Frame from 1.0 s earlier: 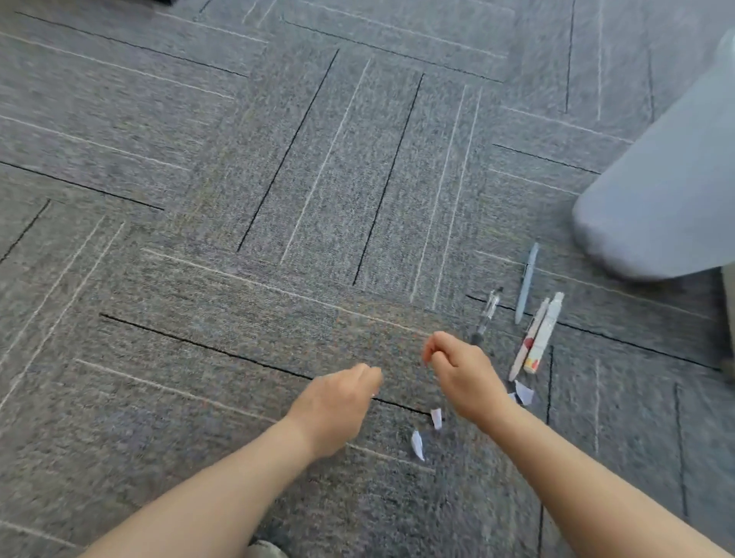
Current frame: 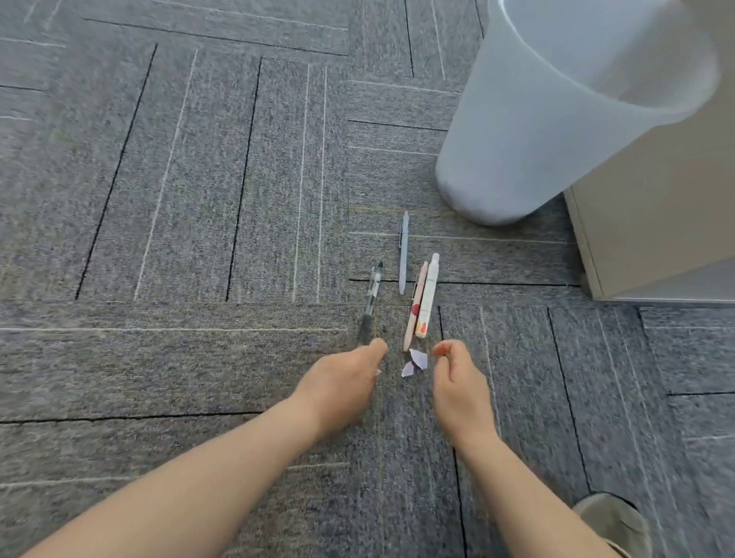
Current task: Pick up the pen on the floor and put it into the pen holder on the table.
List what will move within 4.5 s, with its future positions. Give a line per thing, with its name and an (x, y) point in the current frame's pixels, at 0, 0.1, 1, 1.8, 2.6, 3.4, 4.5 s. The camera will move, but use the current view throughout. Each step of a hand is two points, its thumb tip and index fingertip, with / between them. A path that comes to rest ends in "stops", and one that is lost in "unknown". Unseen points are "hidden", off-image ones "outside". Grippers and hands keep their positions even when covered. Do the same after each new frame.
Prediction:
black and blue-gray pens: (387, 280) (387, 280) (387, 280) (387, 280) (403, 233) hidden hidden
white and pink pens: (423, 299) (423, 299) (423, 299) (423, 299) (458, 248) hidden hidden
angular white paper scrap: (419, 359) (419, 359) outside hidden hidden hidden hidden
left hand: (370, 360)/(376, 355) (387, 364)/(400, 351) outside/(519, 9) (377, 220)/(370, 224) (415, 249)/(392, 243) unknown
right hand: (441, 356)/(430, 355) (425, 354)/(426, 349) outside/(664, 3) (445, 184)/(436, 191) (451, 263)/(456, 272) unknown

